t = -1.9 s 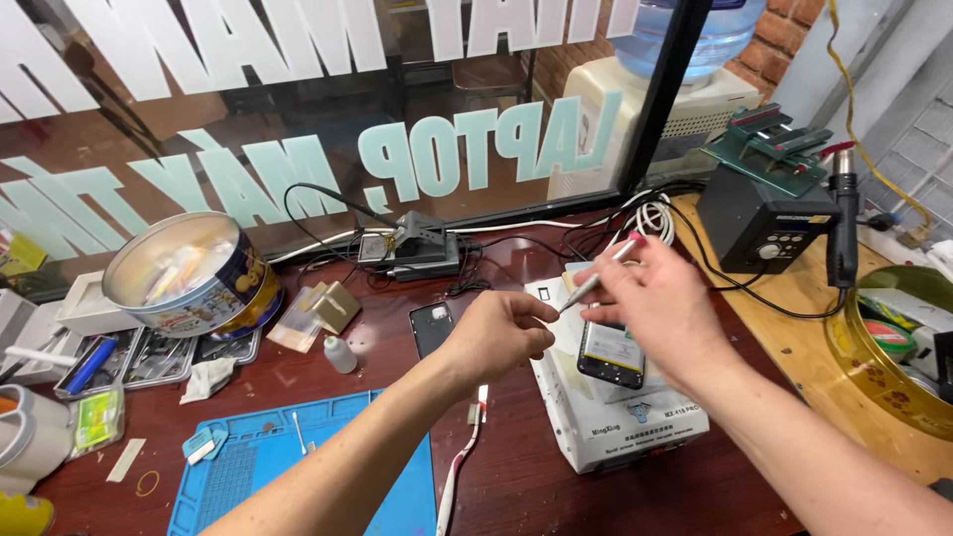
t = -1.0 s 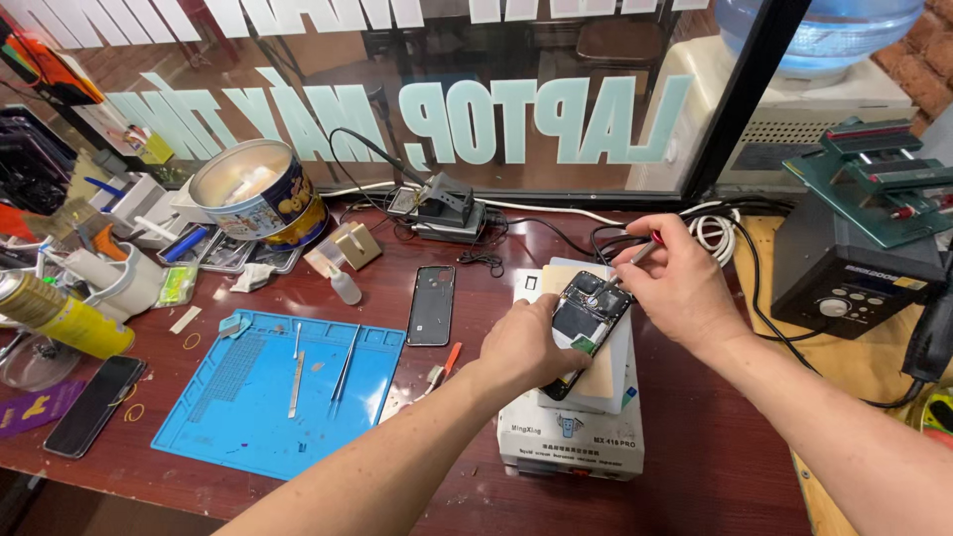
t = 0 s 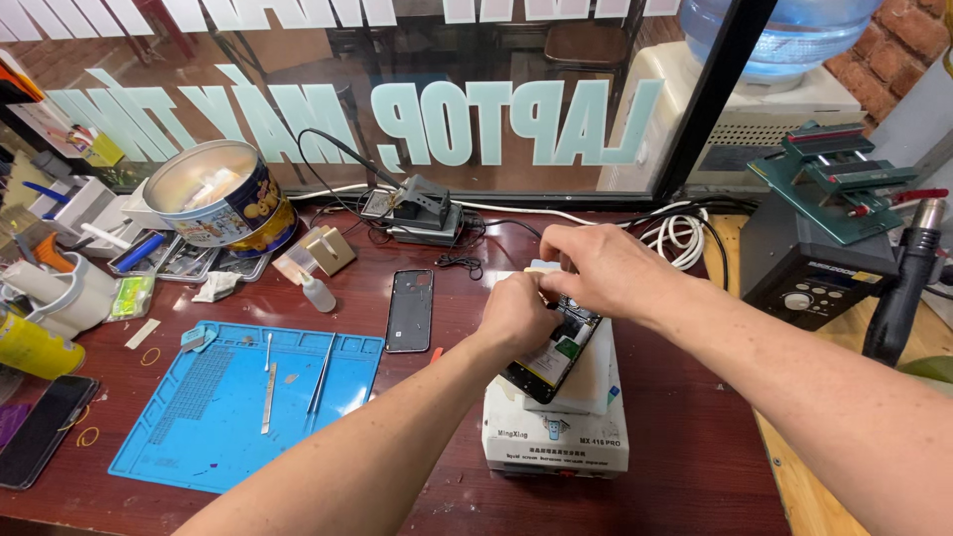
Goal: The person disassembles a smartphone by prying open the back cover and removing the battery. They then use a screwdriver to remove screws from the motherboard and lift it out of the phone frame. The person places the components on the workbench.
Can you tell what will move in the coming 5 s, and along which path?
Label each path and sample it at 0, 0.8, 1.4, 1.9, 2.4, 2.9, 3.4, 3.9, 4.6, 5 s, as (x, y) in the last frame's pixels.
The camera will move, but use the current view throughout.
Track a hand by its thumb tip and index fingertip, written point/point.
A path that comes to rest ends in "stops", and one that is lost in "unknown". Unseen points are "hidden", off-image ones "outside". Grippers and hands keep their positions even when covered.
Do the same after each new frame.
silver precision screwdriver with red cap: (578, 269) (573, 274) (576, 269) hidden hidden hidden (567, 267) (600, 268) (609, 289) (625, 290)
left hand: (560, 318)/(553, 301) (544, 336)/(557, 312) (563, 375)/(537, 315) (574, 371)/(548, 313) (568, 305)/(569, 297) (555, 316)/(566, 301) (560, 316)/(563, 304) (557, 305)/(558, 305) (547, 299)/(559, 291) (556, 301)/(563, 304)
right hand: (559, 266)/(556, 259) (567, 274)/(552, 260) (570, 279)/(569, 262) (577, 279)/(563, 265) (563, 262)/(546, 245) (567, 266)/(551, 256) (569, 271)/(546, 257) (598, 265)/(581, 246) (602, 278)/(600, 262) (621, 282)/(618, 264)

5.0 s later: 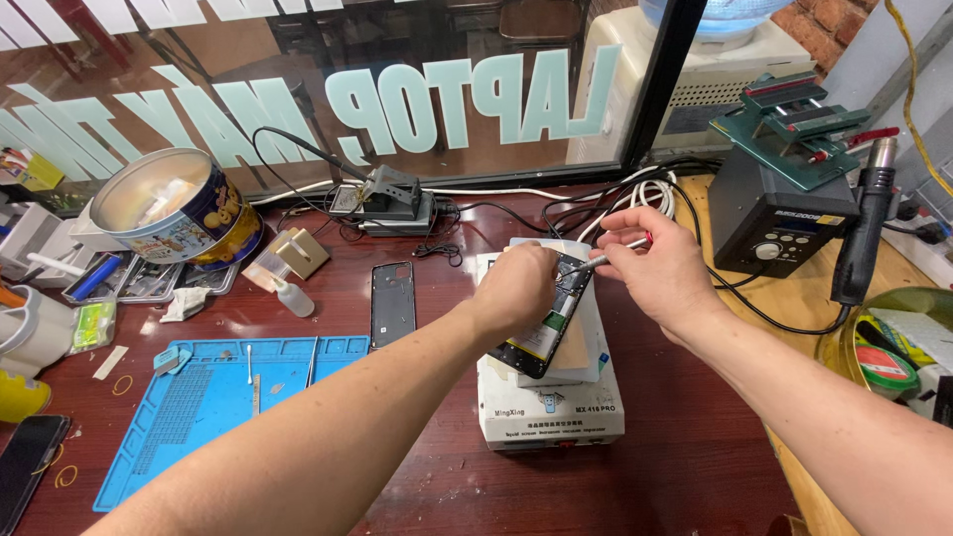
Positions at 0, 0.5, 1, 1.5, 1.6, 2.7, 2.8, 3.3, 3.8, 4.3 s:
silver precision screwdriver with red cap: (612, 255) (638, 256) (621, 254) (609, 261) (610, 263) (583, 246) (574, 248) (569, 237) stops
left hand: (544, 275)/(551, 277) (558, 281)/(565, 271) (547, 286)/(560, 266) (543, 282)/(551, 254) (538, 259)/(548, 234) (494, 279)/(496, 269) (493, 277)/(496, 268) (501, 282)/(503, 271) (524, 281)/(521, 267) (521, 282)/(526, 273)
right hand: (607, 247)/(602, 230) (629, 244)/(626, 233) (604, 245)/(602, 235) (600, 249)/(594, 238) (601, 250)/(595, 239) (574, 233)/(569, 222) (565, 234)/(562, 225) (559, 232)/(552, 215) (560, 233)/(553, 215) (552, 237)/(542, 217)

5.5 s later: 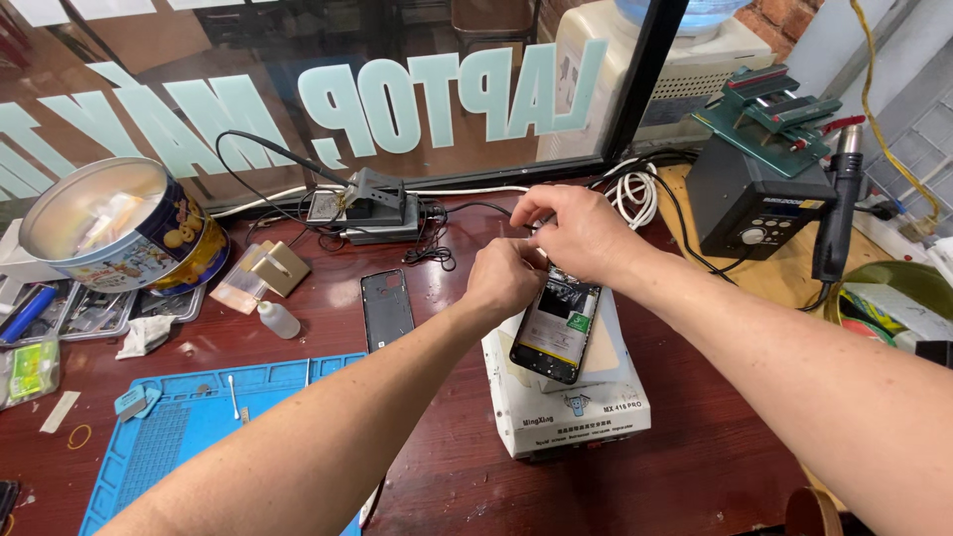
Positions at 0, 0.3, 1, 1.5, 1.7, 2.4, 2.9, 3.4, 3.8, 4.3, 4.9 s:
silver precision screwdriver with red cap: (538, 229) (545, 225) (563, 216) (611, 208) (632, 201) (620, 218) (604, 219) (585, 217) (587, 215) (568, 213) (560, 209)
left hand: (541, 276)/(546, 268) (540, 273)/(544, 265) (544, 274)/(546, 264) (547, 257)/(542, 253) (505, 255)/(506, 249) (506, 257)/(510, 247) (494, 260)/(507, 247) (537, 264)/(539, 253) (543, 264)/(547, 252) stops
right hand: (545, 230)/(520, 224) (549, 225)/(523, 217) (572, 222)/(543, 217) (602, 199)/(593, 179) (618, 193)/(615, 176) (610, 209)/(604, 195) (592, 209)/(583, 196) (576, 216)/(561, 207) (576, 212)/(560, 200) (552, 217)/(543, 209) (552, 210)/(528, 207)

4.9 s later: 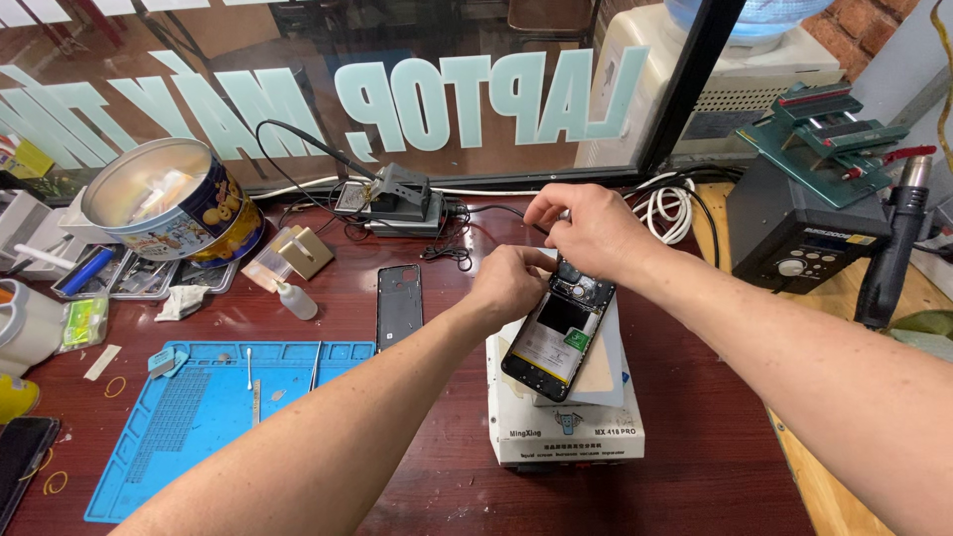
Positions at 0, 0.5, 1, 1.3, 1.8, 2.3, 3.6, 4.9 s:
silver precision screwdriver with red cap: (563, 228) (564, 227) (571, 229) (573, 231) (583, 236) (644, 251) (614, 242) (588, 240)
left hand: (548, 278)/(557, 272) (548, 284)/(559, 274) (546, 284)/(556, 274) (547, 284)/(554, 278) (549, 284)/(553, 278) (556, 276)/(568, 267) (494, 281)/(497, 251) (558, 260)/(560, 257)
right hand: (555, 229)/(530, 223) (554, 225)/(529, 223) (568, 227)/(547, 220) (570, 232)/(541, 226) (579, 228)/(552, 218) (640, 239)/(625, 229) (605, 244)/(584, 231) (599, 233)/(568, 228)

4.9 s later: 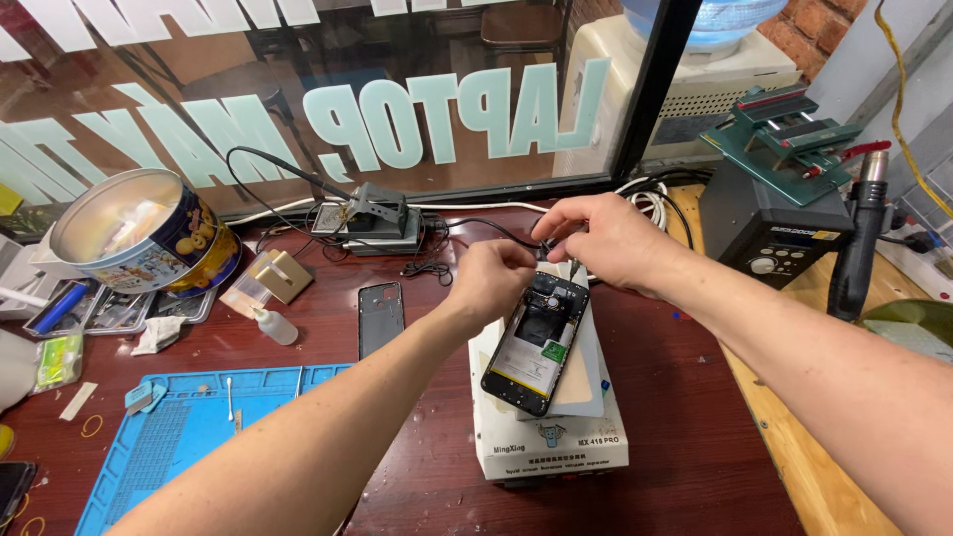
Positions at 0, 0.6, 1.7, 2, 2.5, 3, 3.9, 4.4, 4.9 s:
silver precision screwdriver with red cap: (557, 250) (577, 252) (622, 265) (623, 264) (598, 267) (591, 255) (600, 252) (605, 259) (640, 256)
left hand: (531, 270)/(533, 267) (550, 293)/(556, 283) (558, 291)/(578, 254) (493, 242)/(489, 204) (480, 298)/(470, 265) (484, 269)/(489, 261) (545, 294)/(568, 270) (558, 296)/(574, 249) (579, 287)/(595, 263)
right hand: (567, 243)/(536, 239) (575, 248)/(548, 241) (612, 257)/(595, 246) (617, 258)/(597, 245) (596, 254)/(579, 245) (583, 252)/(567, 249) (595, 249)/(571, 232) (605, 254)/(578, 239) (632, 257)/(616, 235)

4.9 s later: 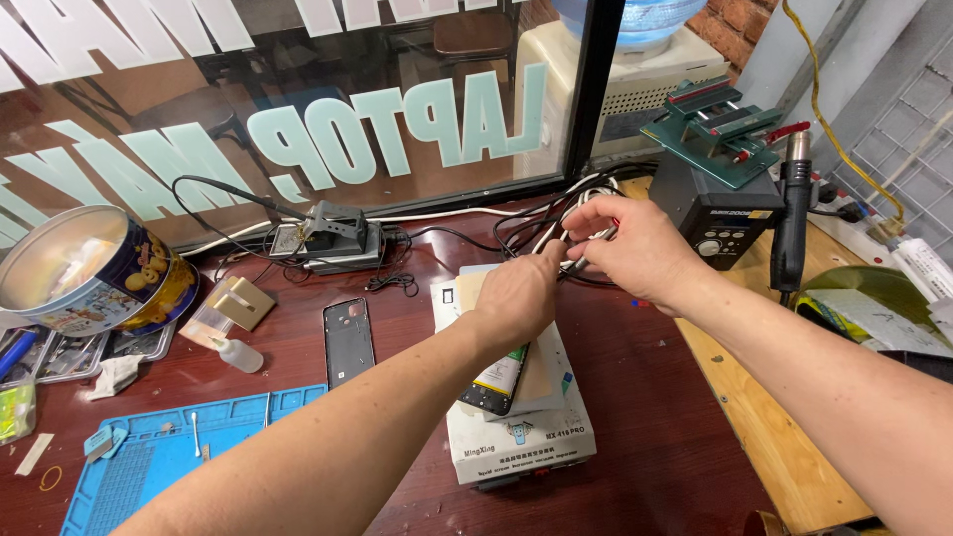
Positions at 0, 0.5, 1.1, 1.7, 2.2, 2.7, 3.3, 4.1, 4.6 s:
silver precision screwdriver with red cap: (590, 250) (600, 260) (564, 267) (551, 290) (529, 244) (521, 249) (501, 245) (496, 249) hidden
left hand: (539, 285)/(552, 260) (541, 298)/(552, 264) (431, 295)/(428, 264) (448, 295)/(451, 278) (473, 280)/(474, 276) (490, 284)/(489, 271) (490, 278)/(498, 266) (500, 279)/(501, 275) (500, 280)/(503, 274)
right hand: (583, 252)/(566, 232) (590, 257)/(576, 242) (553, 260)/(548, 241) (543, 284)/(528, 272) (526, 234)/(512, 218) (518, 234)/(505, 223) (490, 230)/(500, 219) (497, 230)/(473, 227) (495, 235)/(471, 226)

